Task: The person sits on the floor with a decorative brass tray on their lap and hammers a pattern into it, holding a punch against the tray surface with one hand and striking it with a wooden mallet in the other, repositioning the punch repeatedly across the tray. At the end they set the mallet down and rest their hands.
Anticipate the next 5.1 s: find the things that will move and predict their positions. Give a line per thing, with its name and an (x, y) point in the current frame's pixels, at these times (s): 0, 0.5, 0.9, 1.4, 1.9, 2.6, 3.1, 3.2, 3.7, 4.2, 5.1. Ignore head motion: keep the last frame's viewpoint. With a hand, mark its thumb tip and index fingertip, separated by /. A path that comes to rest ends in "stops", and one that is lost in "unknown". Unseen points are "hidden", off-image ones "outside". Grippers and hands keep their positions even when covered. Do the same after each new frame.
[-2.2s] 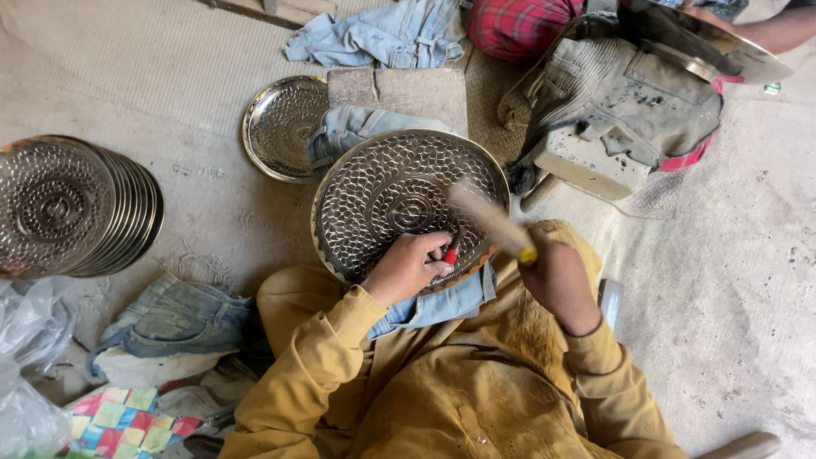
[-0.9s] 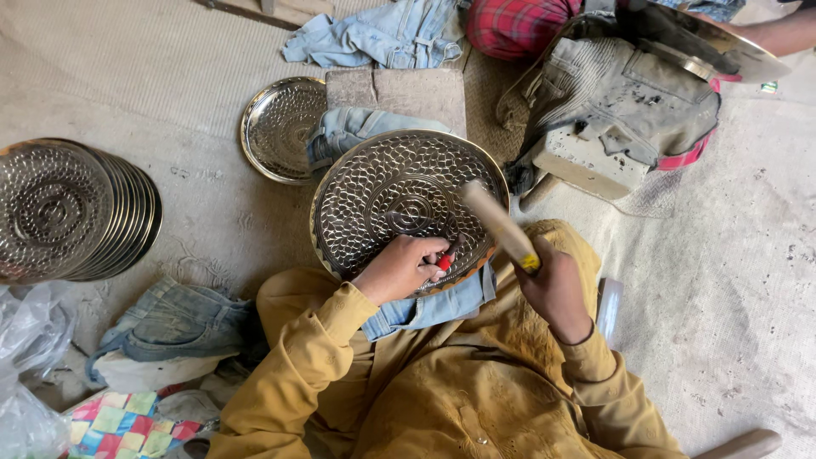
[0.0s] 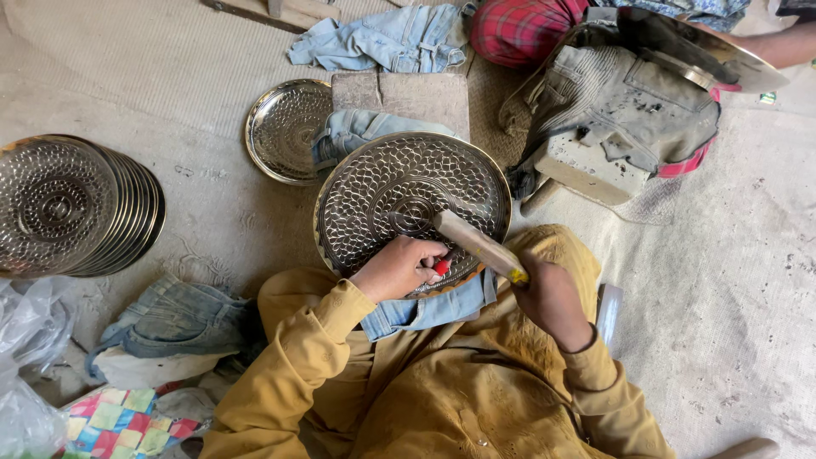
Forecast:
metal punch with red grip: (442, 265) (440, 266) (436, 266) (400, 236) (456, 252) (456, 248) (456, 250) (457, 249) (457, 252) (454, 256) (452, 258)
wooden mallet with yellow tape: (485, 249) (504, 238) (507, 240) (530, 195) (520, 198) (512, 226) (518, 217) (509, 230) (524, 217) (511, 238) (515, 234)
left hand: (435, 276)/(446, 254) (431, 279)/(444, 257) (430, 279)/(440, 257) (409, 252)/(404, 231) (459, 267)/(457, 235) (459, 263)/(459, 233) (457, 266)/(457, 235) (457, 262)/(459, 230) (456, 265)/(462, 241) (455, 267)/(460, 241) (450, 271)/(453, 252)
right hand: (510, 275)/(509, 262) (510, 272)/(516, 258) (507, 272)/(514, 263) (491, 228)/(508, 207) (522, 247)/(524, 212) (561, 253)/(539, 215) (561, 256)/(543, 216) (561, 256)/(539, 224) (558, 257)/(548, 218) (554, 265)/(537, 232) (545, 270)/(533, 237)

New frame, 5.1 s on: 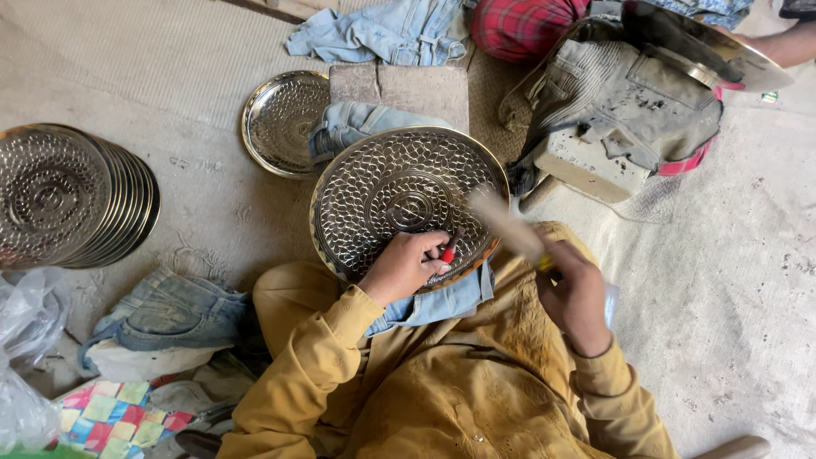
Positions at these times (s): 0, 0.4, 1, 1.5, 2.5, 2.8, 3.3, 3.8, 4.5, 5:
metal punch with red grip: (449, 254) (446, 254) (444, 256) (441, 257) (440, 260) (438, 261) (436, 262) (431, 263) (339, 209) (294, 232)
wooden mallet with yellow tape: (513, 231) (493, 239) (493, 242) (518, 230) (511, 237) (502, 245) (493, 251) (513, 244) (528, 220) (535, 225)
left hand: (447, 267)/(450, 248) (445, 268)/(449, 246) (442, 268)/(447, 245) (437, 268)/(444, 247) (433, 271)/(441, 248) (432, 272)/(441, 249) (429, 272)/(439, 252) (423, 276)/(435, 256) (344, 213)/(344, 200) (295, 230)/(292, 215)
right hand: (542, 267)/(531, 234) (535, 268)/(528, 237) (536, 272)/(517, 238) (526, 269)/(537, 228) (522, 278)/(527, 242) (517, 278)/(518, 247) (521, 283)/(511, 254) (517, 282)/(523, 245) (494, 256)/(501, 246) (503, 232)/(513, 214)

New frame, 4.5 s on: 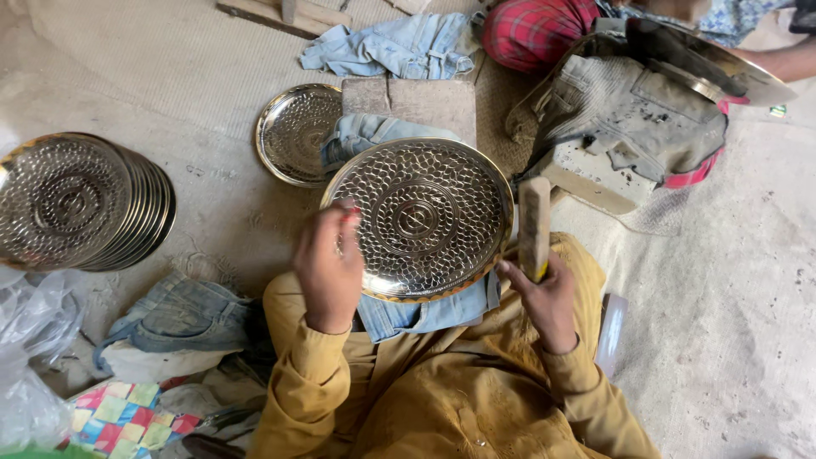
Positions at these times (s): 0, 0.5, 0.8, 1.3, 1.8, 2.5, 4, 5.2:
round patterned brass tray: (416, 219) (423, 219) (407, 207) (410, 219) (409, 219) (398, 222) (409, 216) (410, 217)
metal punch with red grip: (349, 217) (306, 238) (310, 250) (346, 275) (309, 245) (306, 263) (441, 258) (456, 259)
wooden mallet with yellow tape: (534, 229) (542, 235) (512, 180) (510, 188) (507, 208) (503, 204) (536, 219) (526, 226)
left hand: (354, 221)/(354, 208) (306, 236)/(304, 222) (314, 251)/(308, 236) (347, 280)/(343, 267) (316, 248)/(307, 234) (308, 269)/(303, 256) (444, 268)/(443, 257) (455, 273)/(460, 247)
right hand: (500, 265)/(508, 255) (509, 242)/(520, 224) (495, 195)/(510, 199) (490, 206)/(498, 191) (484, 233)/(492, 211) (480, 221)/(481, 218) (478, 225)/(492, 218) (531, 261)/(539, 247)

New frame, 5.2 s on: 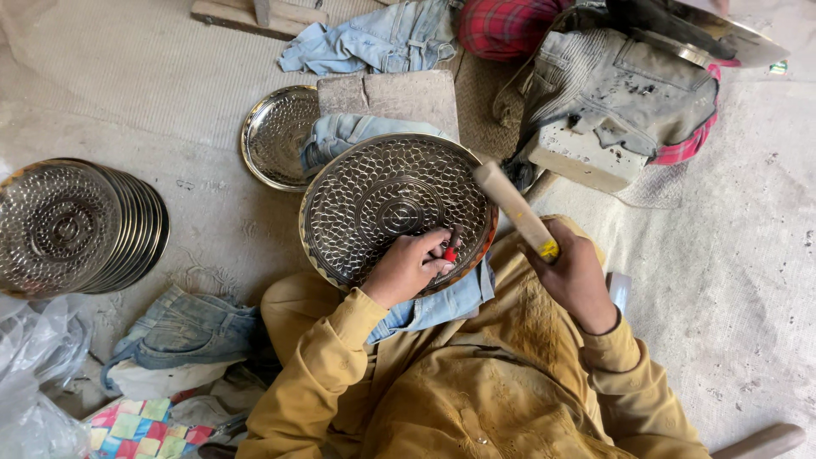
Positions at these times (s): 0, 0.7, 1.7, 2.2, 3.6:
metal punch with red grip: (450, 252) (450, 255) (445, 258) (441, 262) (437, 263)
wooden mallet with yellow tape: (518, 213) (506, 219) (509, 216) (486, 237) (501, 232)
left hand: (450, 266)/(453, 239) (448, 266)/(452, 240) (443, 270)/(448, 244) (439, 272)/(445, 250) (432, 274)/(440, 252)
right hand: (526, 249)/(533, 233) (524, 256)/(525, 223) (521, 254)/(525, 234) (512, 261)/(513, 254) (504, 270)/(505, 255)

